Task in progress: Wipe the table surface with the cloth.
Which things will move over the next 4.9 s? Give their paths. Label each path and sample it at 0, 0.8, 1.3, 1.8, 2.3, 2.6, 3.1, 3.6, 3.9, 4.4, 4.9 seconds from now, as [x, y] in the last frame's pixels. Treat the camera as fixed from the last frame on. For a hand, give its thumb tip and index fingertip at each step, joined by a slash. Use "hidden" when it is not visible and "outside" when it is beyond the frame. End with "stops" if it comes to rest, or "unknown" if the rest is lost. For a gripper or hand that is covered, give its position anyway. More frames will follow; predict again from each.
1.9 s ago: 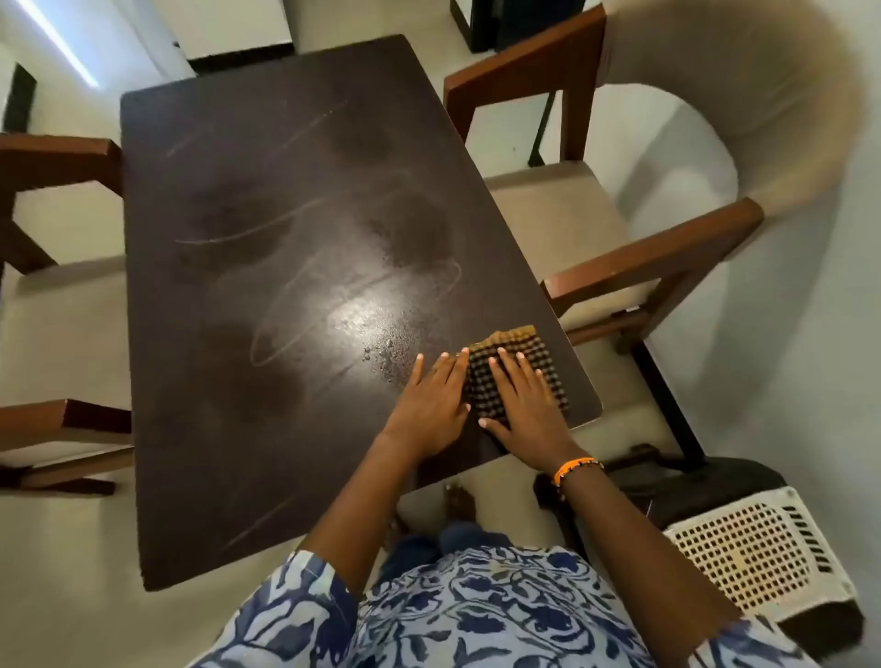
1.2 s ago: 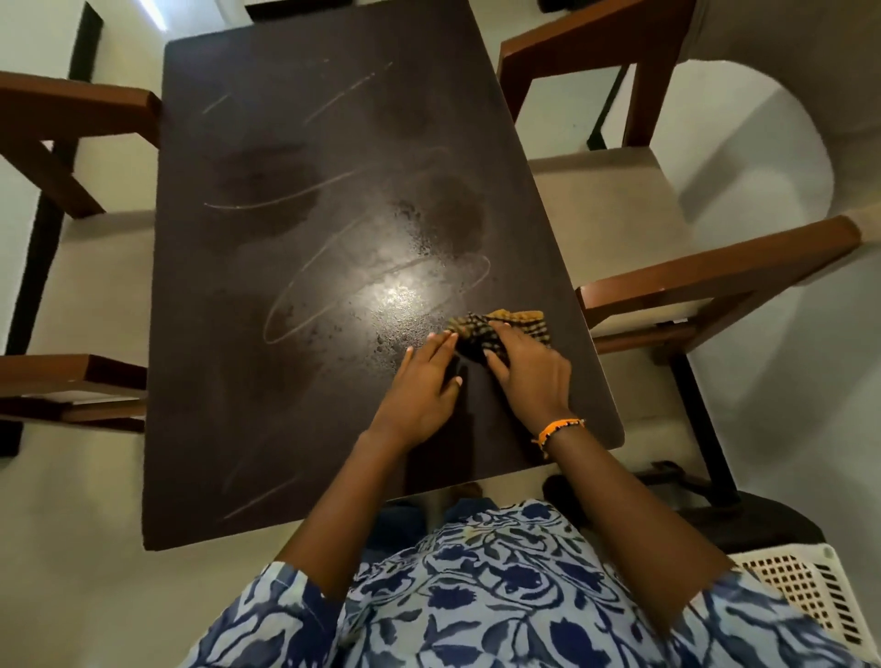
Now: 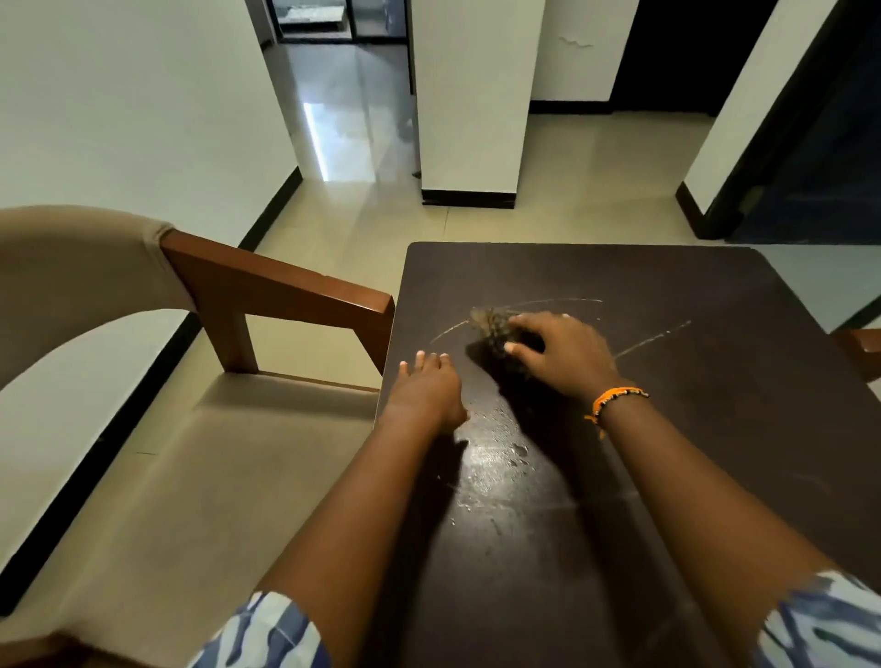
brown checkered cloth: [501, 335] [593, 304] [436, 289] [501, 265] [522, 257] [527, 269] [522, 278] [467, 296] [531, 298] [799, 323] [579, 280]
left hand: [465, 404]/[443, 343] [464, 402]/[427, 363] [457, 398]/[427, 363] [464, 403]/[425, 349] [466, 405]/[426, 360] [463, 405]/[421, 351] [463, 401]/[425, 364] [460, 400]/[424, 366] [488, 381]/[452, 334] [647, 397]/[603, 359] [633, 395]/[604, 351]
right hand: [509, 340]/[510, 309] [557, 304]/[562, 278] [409, 302]/[400, 278] [468, 269]/[472, 244] [495, 258]/[498, 236] [496, 267]/[500, 245] [494, 287]/[492, 261] [441, 310]/[436, 283] [506, 310]/[498, 283] [765, 319]/[767, 292] [559, 294]/[546, 270]

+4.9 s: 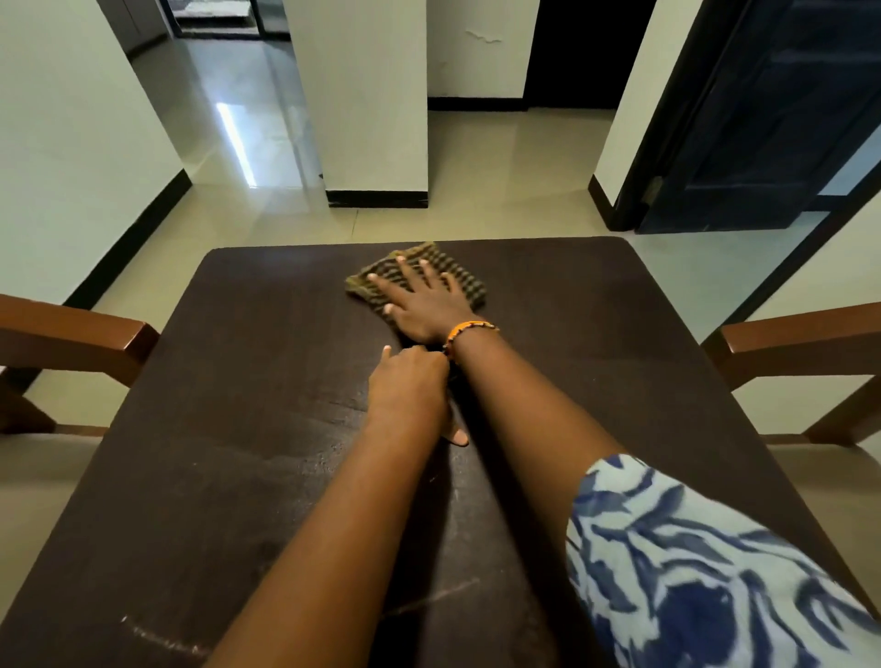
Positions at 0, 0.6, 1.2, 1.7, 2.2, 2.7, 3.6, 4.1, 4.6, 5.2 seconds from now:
brown checkered cloth: [416, 282] [580, 263] [603, 254] [657, 328] [503, 339] [633, 353] [675, 375] [463, 387] [501, 392] [178, 398]
left hand: [465, 433]/[436, 374] [469, 437]/[433, 365] [471, 438]/[432, 362] [472, 432]/[431, 353] [474, 428]/[424, 344] [456, 484]/[410, 386] [453, 484]/[414, 392] [359, 476]/[316, 372] [238, 501]/[179, 411] [21, 535]/[55, 481]
right hand: [389, 302]/[376, 272] [537, 262]/[545, 234] [571, 252]/[572, 229] [617, 331]/[620, 295] [469, 348]/[466, 308] [606, 363]/[602, 320] [646, 386]/[642, 339] [423, 402]/[426, 348] [467, 401]/[469, 351] [120, 425]/[136, 370]

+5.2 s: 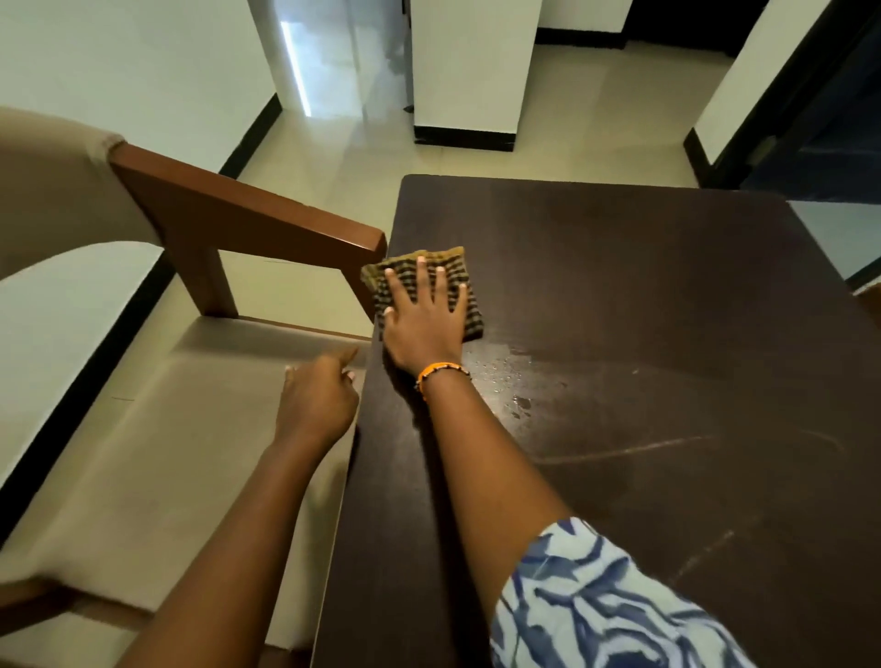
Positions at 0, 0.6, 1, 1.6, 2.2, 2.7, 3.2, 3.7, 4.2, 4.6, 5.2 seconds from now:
brown checkered cloth: [424, 293] [481, 277] [435, 260] [504, 338] [419, 357] [623, 360] [521, 381] [858, 410] [656, 375] [872, 386] outside
left hand: [348, 372]/[353, 341] [370, 375]/[365, 336] [367, 372]/[362, 340] [361, 390]/[359, 374] [359, 411]/[358, 400] [382, 409]/[361, 385] [486, 431]/[471, 378] [671, 441]/[662, 384] [647, 430]/[645, 375] [764, 444]/[759, 388] [755, 492]/[745, 422]
right hand: [388, 308]/[391, 268] [450, 288]/[443, 252] [400, 270]/[396, 234] [471, 351]/[466, 305] [381, 380]/[379, 327] [593, 371]/[595, 322] [487, 416]/[476, 360] [816, 416]/[828, 366] [623, 401]/[611, 350] [839, 396]/[838, 347] outside

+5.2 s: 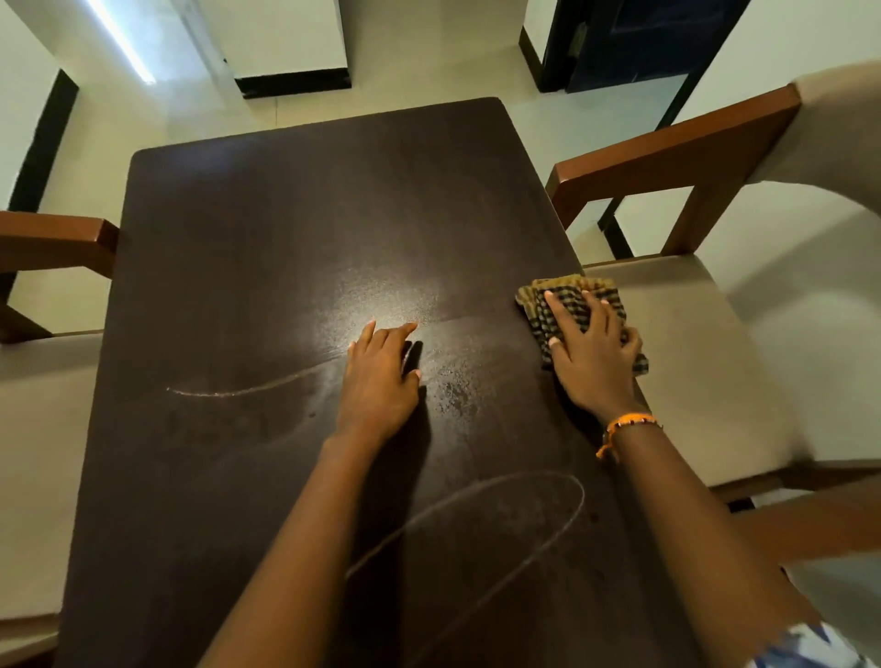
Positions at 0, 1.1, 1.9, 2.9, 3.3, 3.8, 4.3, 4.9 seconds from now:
brown checkered cloth: [582, 324] [559, 352] [496, 364] [371, 384] [143, 383] [263, 382] [158, 451] [338, 413]
left hand: [416, 364]/[408, 313] [371, 403]/[365, 354] [276, 429]/[275, 384] [103, 503]/[107, 444] [27, 547]/[18, 491] [60, 561]/[84, 523] [56, 573]/[15, 497] [63, 593]/outside
right hand: [555, 335]/[559, 287] [522, 345]/[535, 298] [460, 368]/[465, 319] [333, 385]/[343, 336] [93, 410]/[90, 360] [238, 402]/[225, 355] [108, 479]/[108, 422] [308, 427]/[310, 378]

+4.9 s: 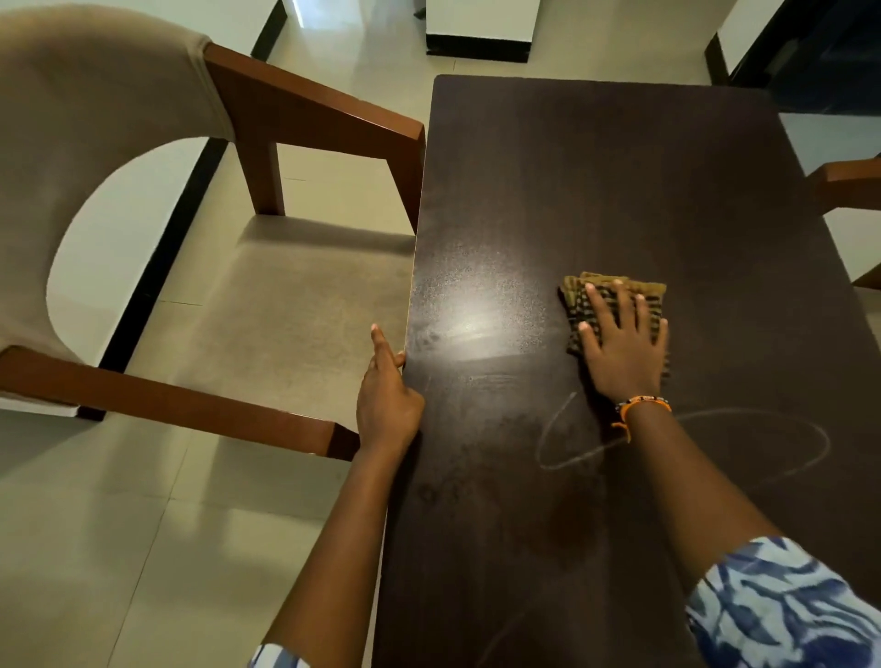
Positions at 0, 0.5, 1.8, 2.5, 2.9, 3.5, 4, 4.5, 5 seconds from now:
brown checkered cloth: [615, 321] [442, 341] [740, 356] [696, 323] [840, 309] [868, 419] [716, 403] [867, 446] [765, 432]
left hand: [407, 387]/[368, 322] [409, 387]/[350, 330] [645, 367]/[649, 320] [658, 366]/[665, 314] [711, 376]/[720, 324] [708, 431]/[724, 377] [689, 424]/[696, 363] [673, 438]/[680, 372] [666, 441]/[671, 379]
right hand: [584, 326]/[594, 287] [409, 368]/[401, 326] [701, 372]/[705, 329] [660, 339]/[660, 298] [805, 313]/[814, 276] [825, 414]/[841, 373] [679, 424]/[669, 380] [815, 437]/[848, 399] [729, 457]/[726, 409]

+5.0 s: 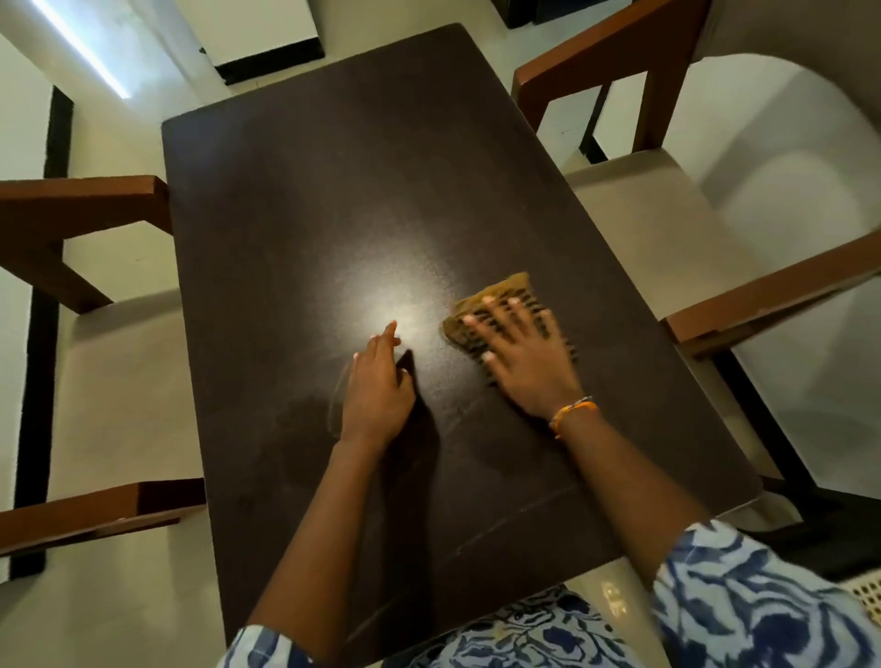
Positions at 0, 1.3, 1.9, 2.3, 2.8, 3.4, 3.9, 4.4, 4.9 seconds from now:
brown checkered cloth: [505, 322] [469, 357] [322, 404] [427, 343] [325, 386] [250, 393] [381, 342] [229, 394] [248, 497]
left hand: [403, 369]/[392, 317] [268, 484]/[224, 447] [261, 510]/[216, 458] [263, 516]/[222, 460] [250, 499]/[229, 467] [201, 489]/[208, 460] [218, 503]/[221, 460] [221, 501]/[215, 454] [216, 538]/[229, 513]
right hand: [487, 355]/[471, 317] [441, 371]/[438, 323] [310, 432]/[285, 393] [392, 357]/[396, 312] [323, 416]/[297, 381] [222, 419]/[211, 374] [360, 357]/[360, 314] [207, 424]/[188, 385] [225, 535]/[212, 490]

